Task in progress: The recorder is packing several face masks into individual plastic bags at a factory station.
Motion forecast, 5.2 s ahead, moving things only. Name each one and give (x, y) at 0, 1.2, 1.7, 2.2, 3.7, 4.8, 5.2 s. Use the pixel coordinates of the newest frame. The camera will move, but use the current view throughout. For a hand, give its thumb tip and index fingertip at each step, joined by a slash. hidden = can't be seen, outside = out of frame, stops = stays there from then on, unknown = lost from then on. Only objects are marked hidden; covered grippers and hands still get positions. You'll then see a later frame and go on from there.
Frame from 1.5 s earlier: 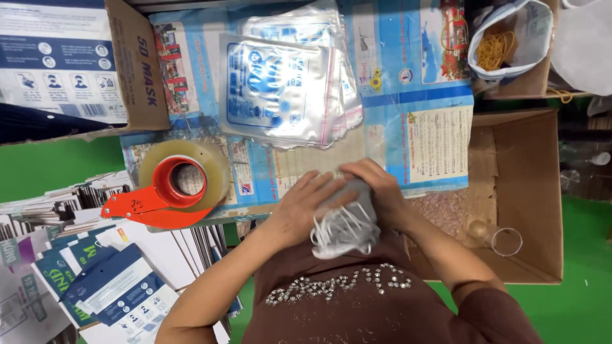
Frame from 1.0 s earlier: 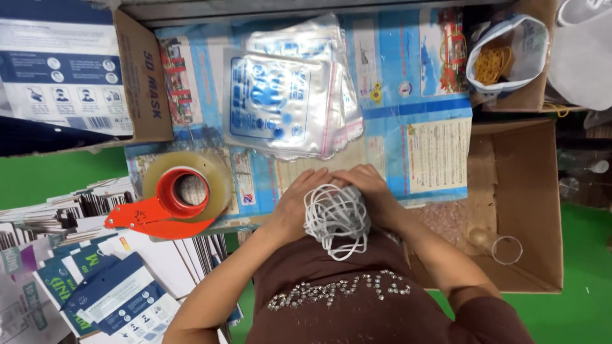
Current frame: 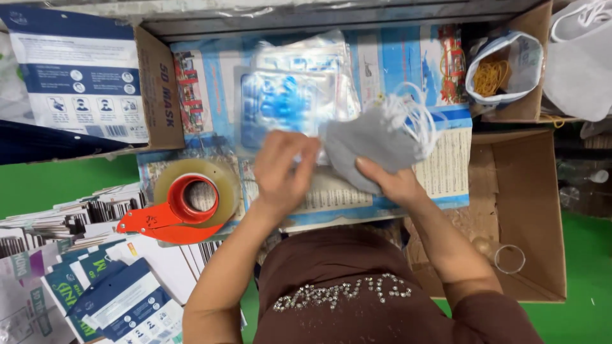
stack of gray face masks: (375, 141) (358, 212) (348, 224) (358, 229) (354, 255) outside outside
clear plastic bag: (282, 119) (360, 213) (350, 214) (358, 220) (352, 254) outside outside
left hand: (308, 139)/(305, 136) (362, 218)/(363, 192) (347, 202)/(351, 173) (342, 209)/(341, 157) (302, 229)/(312, 233) (479, 333)/(446, 261) (381, 164)/(371, 157)
right hand: (362, 164)/(362, 141) (362, 209)/(352, 197) (359, 194)/(362, 182) (380, 167)/(382, 160) (404, 210)/(390, 220) (378, 155)/(376, 148) (380, 162)/(380, 155)

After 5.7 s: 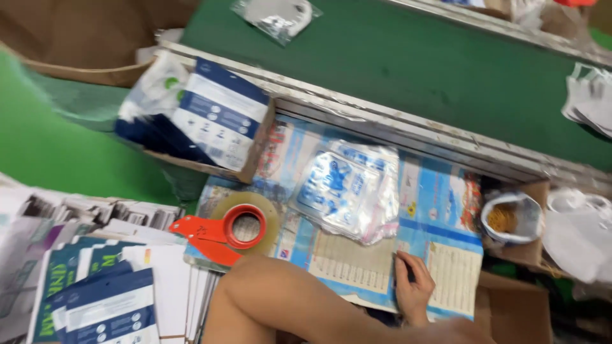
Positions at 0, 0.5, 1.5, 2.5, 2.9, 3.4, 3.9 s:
stack of gray face masks: (591, 100) (591, 100) (586, 65) (356, 231) (382, 242) (367, 263) (367, 282)
left hand: (440, 275)/(428, 256) (408, 246)/(420, 235) (373, 271)/(378, 266) (349, 262)/(342, 211) (336, 245)/(358, 233) (355, 269)/(363, 237) (356, 277)/(379, 254)
right hand: (399, 260)/(400, 253) (414, 257)/(414, 245) (514, 86)/(556, 67) (347, 265)/(367, 226) (380, 282)/(388, 248) (363, 263)/(370, 238) (368, 271)/(373, 243)

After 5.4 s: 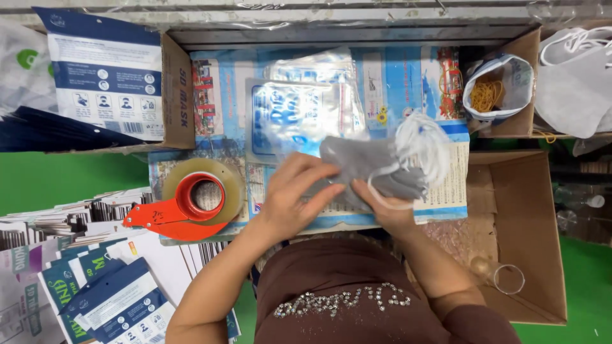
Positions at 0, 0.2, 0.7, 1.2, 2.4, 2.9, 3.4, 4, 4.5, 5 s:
stack of gray face masks: (382, 167) (393, 191) (357, 200) (356, 185) (376, 206) (379, 232) (385, 253) (344, 169) outside outside
clear plastic bag: (301, 153) (306, 186) (352, 205) (361, 181) (374, 197) (377, 225) (381, 249) (337, 169) outside outside
left hand: (340, 189)/(332, 169) (349, 210)/(345, 176) (363, 218)/(356, 182) (348, 188)/(330, 183) (363, 191)/(370, 179) (360, 217)/(368, 193) (322, 221)/(332, 230) (293, 155)/(288, 144) (373, 208)/(374, 196) (370, 190)/(371, 186)
right hand: (361, 193)/(358, 183) (356, 216)/(354, 193) (362, 218)/(355, 197) (412, 190)/(419, 189) (480, 238)/(475, 238) (411, 216)/(407, 204) (430, 217)/(426, 225) (471, 140)/(483, 122) (410, 96)/(423, 63) outside

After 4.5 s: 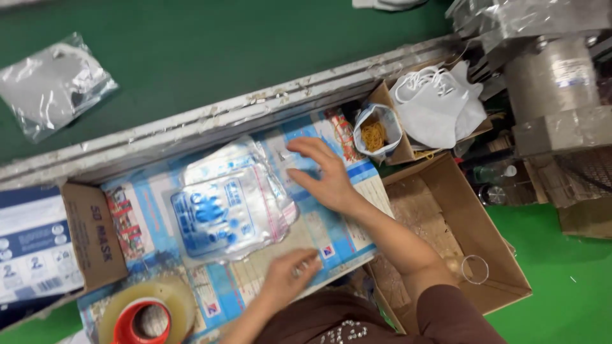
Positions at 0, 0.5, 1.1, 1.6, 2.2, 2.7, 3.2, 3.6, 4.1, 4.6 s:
stack of gray face masks: (387, 4) (387, 4) outside outside (250, 235) (270, 250) (270, 242) (288, 252) (295, 252) (306, 246)
left hand: (318, 266)/(316, 254) (311, 250)/(311, 246) (316, 250)/(315, 247) (316, 253)/(316, 247) (264, 247)/(259, 234) (273, 263)/(269, 249) (263, 262)/(271, 250) (275, 277)/(281, 270) (293, 279)/(257, 230) (290, 293)/(290, 260)
right hand: (294, 172)/(290, 147) (237, 104)/(241, 76) (288, 20)/outside (310, 5)/outside (290, 242)/(274, 215) (285, 188)/(285, 190) (271, 270)/(269, 262) (306, 262)/(311, 218) (308, 271)/(302, 237) (311, 277)/(307, 251)

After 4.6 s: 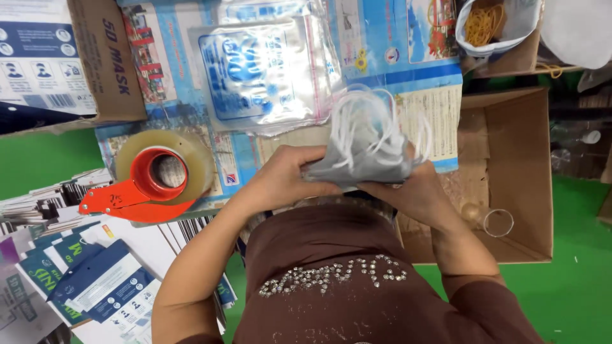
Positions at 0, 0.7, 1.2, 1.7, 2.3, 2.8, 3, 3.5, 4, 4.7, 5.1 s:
stack of gray face masks: (368, 151) (346, 202) (354, 203) (352, 67) (361, 100) (373, 166) (346, 177) (329, 167) (333, 194) (337, 180) (357, 188)
clear plastic bag: (258, 75) (258, 75) (258, 75) (251, 80) (281, 117) (304, 185) (328, 187) (333, 165) (328, 186) (335, 170) (358, 177)
thin adhesive liner strip: hidden hidden hidden hidden hidden hidden hidden hidden hidden (557, 184) (437, 177)
left hand: (334, 195)/(343, 160) (335, 193)/(346, 167) (331, 198)/(352, 178) (294, 85)/(273, 59) (313, 128)/(311, 118) (335, 191)/(322, 166) (347, 207)/(346, 177) (338, 170)/(334, 127) (334, 159)/(338, 120) (321, 156)/(325, 128) (345, 161)/(358, 138)
right hand: (360, 185)/(365, 156) (350, 183)/(349, 160) (354, 178)/(344, 146) (336, 97)/(336, 82) (353, 124)/(347, 105) (346, 173)/(337, 154) (338, 189)/(331, 171) (349, 163)/(348, 150) (339, 134)/(339, 113) (600, 171)/(591, 170) (441, 184)/(442, 175)

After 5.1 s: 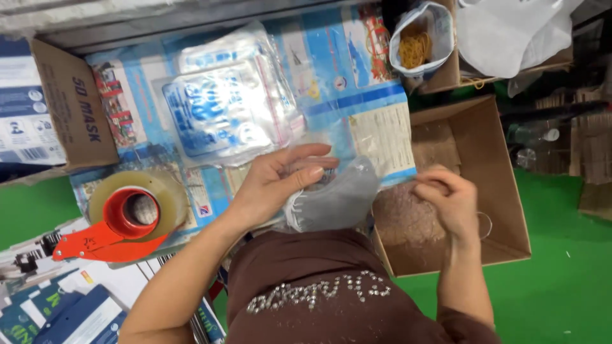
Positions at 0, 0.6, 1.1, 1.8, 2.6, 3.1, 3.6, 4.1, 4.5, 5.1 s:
stack of gray face masks: (332, 198) (333, 231) (332, 201) outside outside hidden hidden hidden hidden hidden
clear plastic bag: (330, 186) (329, 229) (330, 199) outside outside hidden hidden hidden hidden hidden
stack of gray face masks: hidden hidden hidden outside (287, 121) (380, 170) (308, 186) (321, 153) (304, 78) (333, 136)
clear plastic bag: (222, 110) (222, 110) (222, 110) (222, 110) (222, 110) (222, 110) (222, 110) (222, 110) (220, 96) (233, 143)
left hand: (316, 173)/(328, 152) (288, 204)/(302, 197) (286, 194)/(281, 190) (222, 101)/(222, 88) (293, 138)/(281, 116) (264, 194)/(287, 152) (312, 192)/(313, 166) (282, 152)/(278, 135) (255, 90)/(251, 86) (276, 149)/(267, 131)
right hand: (417, 188)/(417, 179) (370, 185)/(368, 187) (371, 161)/(372, 150) outside (324, 150)/(315, 99) (312, 180)/(310, 138) (319, 179)/(311, 152) (321, 157)/(314, 133) (298, 105)/(301, 95) (311, 152)/(309, 131)

